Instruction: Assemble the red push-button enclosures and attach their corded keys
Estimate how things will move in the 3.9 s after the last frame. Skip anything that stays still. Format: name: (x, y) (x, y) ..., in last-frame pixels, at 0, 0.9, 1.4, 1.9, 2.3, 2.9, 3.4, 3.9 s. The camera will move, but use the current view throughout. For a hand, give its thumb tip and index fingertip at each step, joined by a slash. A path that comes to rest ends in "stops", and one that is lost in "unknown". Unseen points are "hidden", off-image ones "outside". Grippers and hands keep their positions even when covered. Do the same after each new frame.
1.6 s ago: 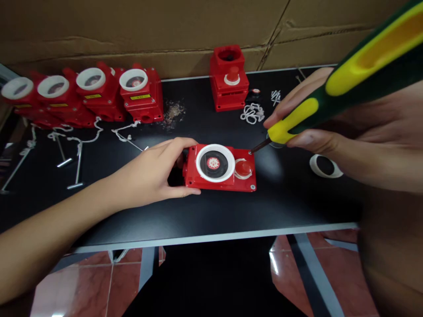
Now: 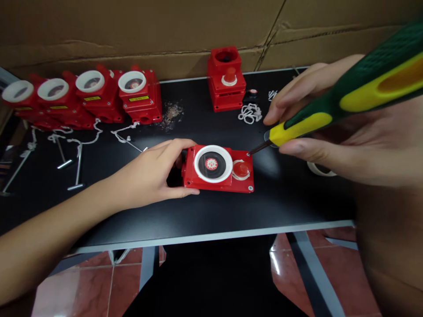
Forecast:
green and yellow screwdriver: (344, 99) (350, 93) (351, 92) (346, 95) (346, 96) (343, 90) (345, 98) (345, 94)
right hand: (262, 161)/(279, 118) (245, 153)/(292, 136) (264, 156)/(276, 135) (246, 162)/(287, 139) (246, 165)/(275, 135) (251, 164)/(283, 135) (248, 163)/(275, 136) (264, 161)/(279, 102)

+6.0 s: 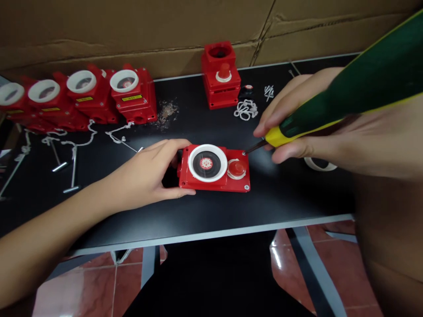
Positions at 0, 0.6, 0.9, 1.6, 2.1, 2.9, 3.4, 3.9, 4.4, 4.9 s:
red push-button enclosure with white ring: (213, 167) (213, 166) (213, 171) (216, 184) (213, 177) (204, 155) (215, 160) (204, 170) (204, 170) (200, 166)
green and yellow screwdriver: (344, 93) (337, 87) (337, 82) (360, 66) (329, 65) (256, 125) (288, 91) (372, 25) (280, 84) (287, 85)
small silver screw: (244, 153) (244, 154) (244, 154) (244, 159) (233, 153) (232, 135) (201, 160) (172, 183) stops
left hand: (199, 193)/(192, 152) (198, 189)/(193, 150) (203, 203)/(188, 159) (197, 209)/(184, 181) (190, 200)/(183, 177) (199, 194)/(179, 129) (190, 178)/(210, 146) (198, 191)/(205, 153) (198, 187)/(197, 161) (198, 187)/(195, 155)
right hand: (257, 170)/(268, 133) (251, 169)/(279, 129) (236, 164)/(278, 131) (248, 167)/(274, 134) (234, 158)/(261, 124) (231, 141)/(244, 154) (251, 109)/(264, 124) (299, 60)/(354, 64) (261, 99)/(276, 87) (272, 100)/(272, 93)

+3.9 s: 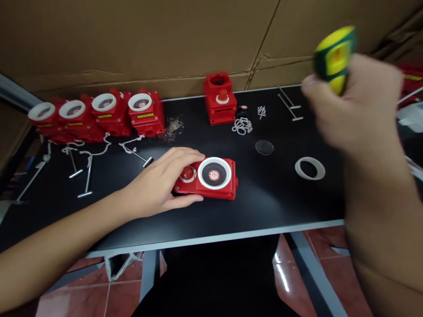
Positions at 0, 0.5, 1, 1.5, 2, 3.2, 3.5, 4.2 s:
green and yellow screwdriver: (334, 66) (271, 103) (276, 105) (251, 157) (280, 138) (312, 111) (313, 108) (290, 109)
small silver screw: hidden hidden hidden (227, 154) (226, 159) (234, 164) (235, 164) hidden
left hand: (201, 197)/(207, 162) (200, 193)/(200, 169) (200, 193)/(198, 163) (201, 194)/(202, 165) (200, 194)/(201, 164) (198, 200)/(209, 170) (199, 199)/(208, 169) (198, 198)/(204, 174)
right hand: (283, 88)/(326, 93) (256, 115)/(268, 106) (265, 118)/(264, 111) (231, 160)/(229, 159) (238, 150)/(235, 127) (281, 141)/(259, 139) (269, 138)/(252, 141) (234, 161)/(236, 164)

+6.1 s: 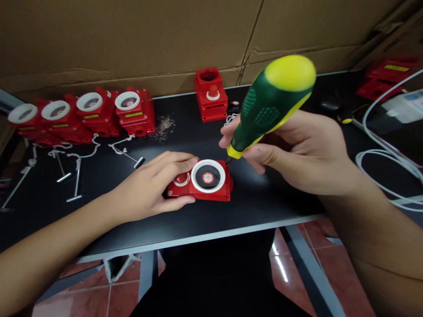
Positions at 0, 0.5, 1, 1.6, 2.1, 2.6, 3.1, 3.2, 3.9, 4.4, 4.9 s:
red push-button enclosure with white ring: (200, 180) (201, 180) (200, 181) (193, 167) (194, 168) (195, 170) (195, 170) (194, 171) (197, 173) stops
green and yellow screwdriver: (262, 108) (286, 118) (275, 110) (221, 83) (239, 88) (245, 91) (238, 85) (240, 85) (252, 90) (247, 88) (250, 100)
small silver screw: (226, 165) (227, 163) (227, 162) (214, 151) (216, 150) (218, 152) (219, 153) (218, 153) (221, 156) stops
left hand: (193, 197)/(200, 169) (192, 199)/(202, 169) (193, 199)/(200, 172) (188, 184)/(188, 156) (187, 185)/(188, 157) (187, 188)/(190, 158) (186, 187)/(191, 157) (186, 187)/(192, 157) (189, 191)/(193, 160) (189, 191)/(191, 161) (191, 192)/(194, 163)
right hand: (232, 154)/(231, 146) (224, 174)/(252, 137) (226, 169)/(249, 142) (209, 137)/(204, 119) (214, 149)/(222, 124) (200, 144)/(209, 126) (218, 137)/(218, 115) (218, 141)/(219, 113) (225, 143)/(217, 121) (220, 147)/(228, 125) (205, 166)/(217, 135)

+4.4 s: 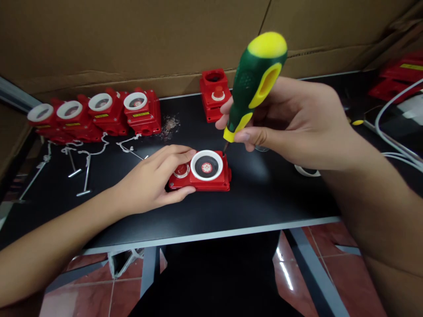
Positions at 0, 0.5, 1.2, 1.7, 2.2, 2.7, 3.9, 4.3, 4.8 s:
green and yellow screwdriver: (251, 88) (254, 99) (250, 101) (254, 102) (253, 105) (246, 102) (261, 108) (253, 95) (260, 101)
right hand: (224, 147)/(232, 125) (208, 164)/(221, 134) (228, 148)/(230, 135) (221, 151)/(223, 139) (209, 166)/(225, 143) (218, 149)/(230, 145) (214, 167)/(236, 139) (252, 99)/(221, 121) (220, 140)/(245, 131)

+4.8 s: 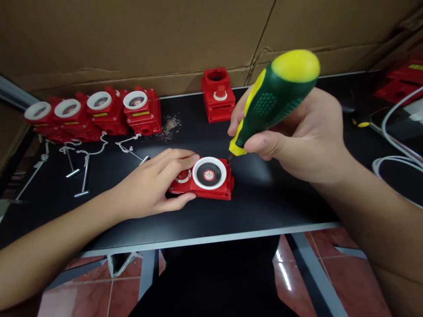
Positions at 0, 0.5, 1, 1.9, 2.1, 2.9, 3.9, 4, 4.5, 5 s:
green and yellow screwdriver: (268, 102) (261, 98) (285, 113) (256, 102) (262, 100) (256, 97) (256, 91) (251, 93) (250, 97) (265, 98)
right hand: (225, 145)/(250, 134) (240, 125)/(240, 124) (231, 182)/(271, 113) (225, 151)/(234, 132) (230, 155)/(253, 135) (233, 145)/(224, 124) (227, 143)/(217, 122) (228, 142)/(212, 123) (221, 148)/(229, 135) (217, 171)/(251, 125)

